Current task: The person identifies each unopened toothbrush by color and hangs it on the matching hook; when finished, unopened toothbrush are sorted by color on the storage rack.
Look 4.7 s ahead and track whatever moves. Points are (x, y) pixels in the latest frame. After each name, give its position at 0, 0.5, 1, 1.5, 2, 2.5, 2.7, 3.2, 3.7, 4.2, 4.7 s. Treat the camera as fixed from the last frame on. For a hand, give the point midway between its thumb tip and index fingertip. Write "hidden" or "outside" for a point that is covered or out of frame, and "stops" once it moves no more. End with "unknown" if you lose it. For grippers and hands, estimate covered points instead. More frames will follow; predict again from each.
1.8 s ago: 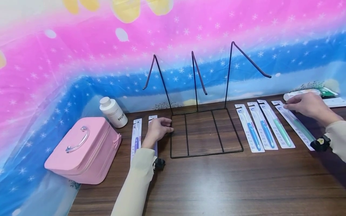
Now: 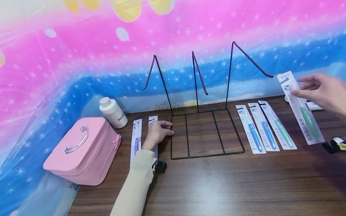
packaged green toothbrush: (301, 108) (285, 98) (278, 98) (272, 105) (265, 107) (257, 99) (254, 97) (251, 91) (246, 84) (243, 81) (235, 75)
right hand: (285, 87) (280, 81) (278, 82) (272, 88) (263, 93) (256, 86) (253, 83) (247, 78) (242, 73) (239, 70) (251, 74)

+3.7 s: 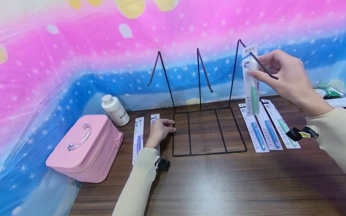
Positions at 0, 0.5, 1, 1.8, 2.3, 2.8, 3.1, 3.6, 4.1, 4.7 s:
packaged green toothbrush: (251, 82) (248, 78) (239, 73) stops
packaged green toothbrush: (281, 124) (281, 124) (281, 124) (281, 124) (283, 124) (287, 122) (289, 125) (287, 123) (284, 113) (292, 113)
right hand: (247, 71) (244, 67) (256, 72) (265, 104) (265, 107) (269, 103) (268, 103) (268, 100) (274, 97) (280, 93)

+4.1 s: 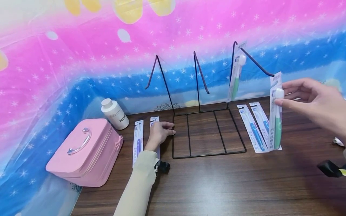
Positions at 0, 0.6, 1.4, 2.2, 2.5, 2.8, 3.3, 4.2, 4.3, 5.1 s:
packaged green toothbrush: (276, 112) (280, 111) (269, 108) (251, 89) (246, 84) (242, 81) (240, 78) stops
right hand: (270, 97) (276, 93) (264, 93) (247, 76) (243, 71) (240, 68) (241, 69) (254, 84) (254, 88) (251, 109)

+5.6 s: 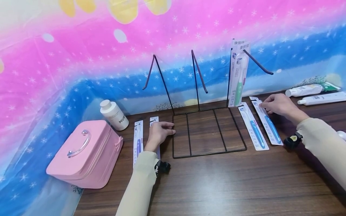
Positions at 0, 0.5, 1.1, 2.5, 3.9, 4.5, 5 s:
packaged blue toothbrush: (267, 121) (268, 116) (277, 99) (267, 108) (254, 97) (262, 112) (224, 123)
right hand: (254, 105) (257, 97) (270, 82) (263, 92) (254, 83) (261, 102) (221, 112)

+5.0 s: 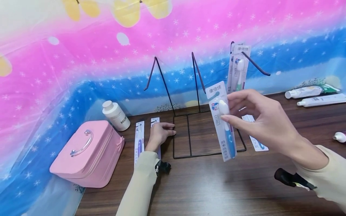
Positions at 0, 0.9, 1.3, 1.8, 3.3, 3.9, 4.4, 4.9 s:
packaged blue toothbrush: (223, 122) (206, 106) (201, 93) (197, 85) stops
packaged blue toothbrush: (258, 142) (258, 142) (258, 142) (258, 142) (258, 142) (252, 127) (252, 127) (256, 126)
right hand: (220, 112) (202, 96) (198, 82) (194, 75) (245, 110) (238, 108) (240, 112) (242, 110)

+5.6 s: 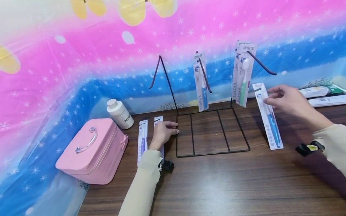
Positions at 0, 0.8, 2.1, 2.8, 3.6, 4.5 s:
packaged blue toothbrush: (268, 116) (284, 95) (224, 120) (211, 107) (203, 89) (202, 88)
right hand: (257, 96) (281, 77) (220, 107) (208, 96) (200, 78) (221, 98)

